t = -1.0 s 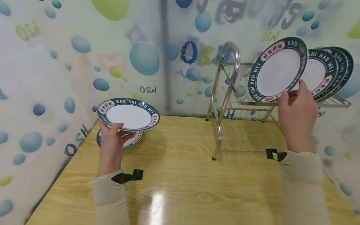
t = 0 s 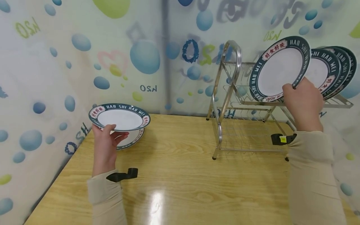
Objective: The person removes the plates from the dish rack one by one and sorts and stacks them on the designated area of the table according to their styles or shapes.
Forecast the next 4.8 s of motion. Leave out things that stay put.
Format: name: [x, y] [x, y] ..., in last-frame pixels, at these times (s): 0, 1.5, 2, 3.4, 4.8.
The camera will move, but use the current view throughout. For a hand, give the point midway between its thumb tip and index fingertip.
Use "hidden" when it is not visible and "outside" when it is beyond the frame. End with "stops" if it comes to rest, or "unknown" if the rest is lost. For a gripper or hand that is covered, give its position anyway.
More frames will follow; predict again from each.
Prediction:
white plate with teal lettered rim: [119, 117] [119, 121] [121, 122] [117, 132] [118, 134]
white plate with teal lettered rim: [280, 69] [281, 69] [289, 67] hidden [305, 61]
left hand: [102, 119] [103, 125] [106, 129] [104, 140] [103, 146]
right hand: [289, 84] [293, 85] [298, 84] unknown

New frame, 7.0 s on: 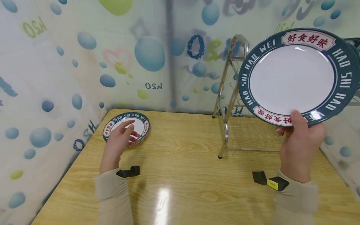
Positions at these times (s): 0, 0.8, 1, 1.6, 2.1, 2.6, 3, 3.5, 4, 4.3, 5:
white plate with teal lettered rim: [296, 77] [298, 78] [297, 78] [285, 80] [266, 83] [258, 84] [251, 87] [238, 89] [227, 92] [224, 93] [220, 94]
left hand: [131, 122] [141, 112] [143, 111] [158, 101] [165, 99] [173, 100] [180, 102] [188, 105] [191, 109] [190, 110] [187, 112]
right hand: [297, 106] [297, 108] [296, 108] [285, 109] [271, 109] [264, 109] [257, 111] [246, 114] [237, 115] [234, 116] [230, 116]

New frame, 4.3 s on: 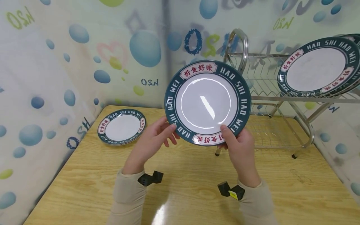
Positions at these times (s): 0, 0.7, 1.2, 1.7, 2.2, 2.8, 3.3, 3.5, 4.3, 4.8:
white plate with teal lettered rim: [207, 103] [204, 104] [201, 106] [197, 107] [196, 109] [196, 111] [191, 114] [189, 115] [177, 108] [162, 104]
left hand: [174, 123] [171, 124] [172, 126] [170, 120] [170, 120] [169, 118] [165, 117] [162, 117] [149, 110] [137, 108]
right hand: [219, 125] [216, 125] [215, 126] [210, 127] [209, 128] [209, 127] [208, 131] [208, 133] [209, 123] [210, 123]

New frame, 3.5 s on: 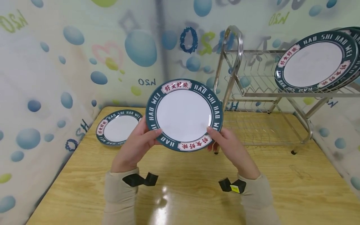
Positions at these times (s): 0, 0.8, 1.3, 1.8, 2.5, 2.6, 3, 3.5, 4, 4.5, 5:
white plate with teal lettered rim: [184, 115] [172, 108] [157, 105] [152, 105] [143, 106] [142, 106] [137, 105] [133, 107] [125, 110] [124, 114] [121, 115]
left hand: [157, 118] [144, 111] [132, 109] [129, 109] [121, 109] [120, 108] [117, 107] [113, 109] [106, 112] [106, 117] [104, 120]
right hand: [204, 132] [205, 122] [206, 122] [209, 123] [216, 121] [217, 121] [220, 119] [225, 118] [226, 118] [234, 115] [255, 111]

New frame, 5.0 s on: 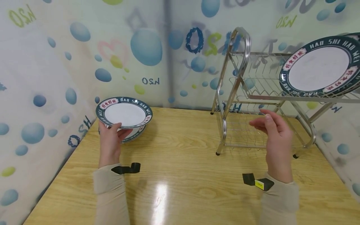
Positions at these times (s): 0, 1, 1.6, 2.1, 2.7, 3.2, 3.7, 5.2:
white plate with teal lettered rim: [124, 113] [122, 119] [121, 121] [119, 122] [119, 126] [119, 126] [120, 126] [122, 126]
left hand: [108, 117] [108, 124] [106, 126] [105, 127] [104, 132] [100, 135] [99, 137] [106, 138]
right hand: [261, 113] [292, 112] [330, 109] [354, 94] outside [355, 72] [343, 74] [333, 75]

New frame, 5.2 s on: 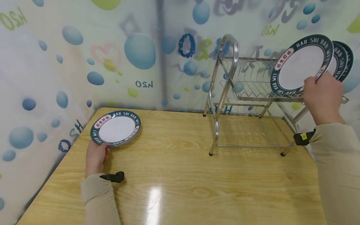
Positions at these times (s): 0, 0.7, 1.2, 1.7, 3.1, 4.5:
white plate with teal lettered rim: [301, 66] hidden hidden [306, 58] [277, 87] [245, 95]
left hand: [99, 141] [95, 137] [91, 133] [88, 127] [93, 109] [142, 112]

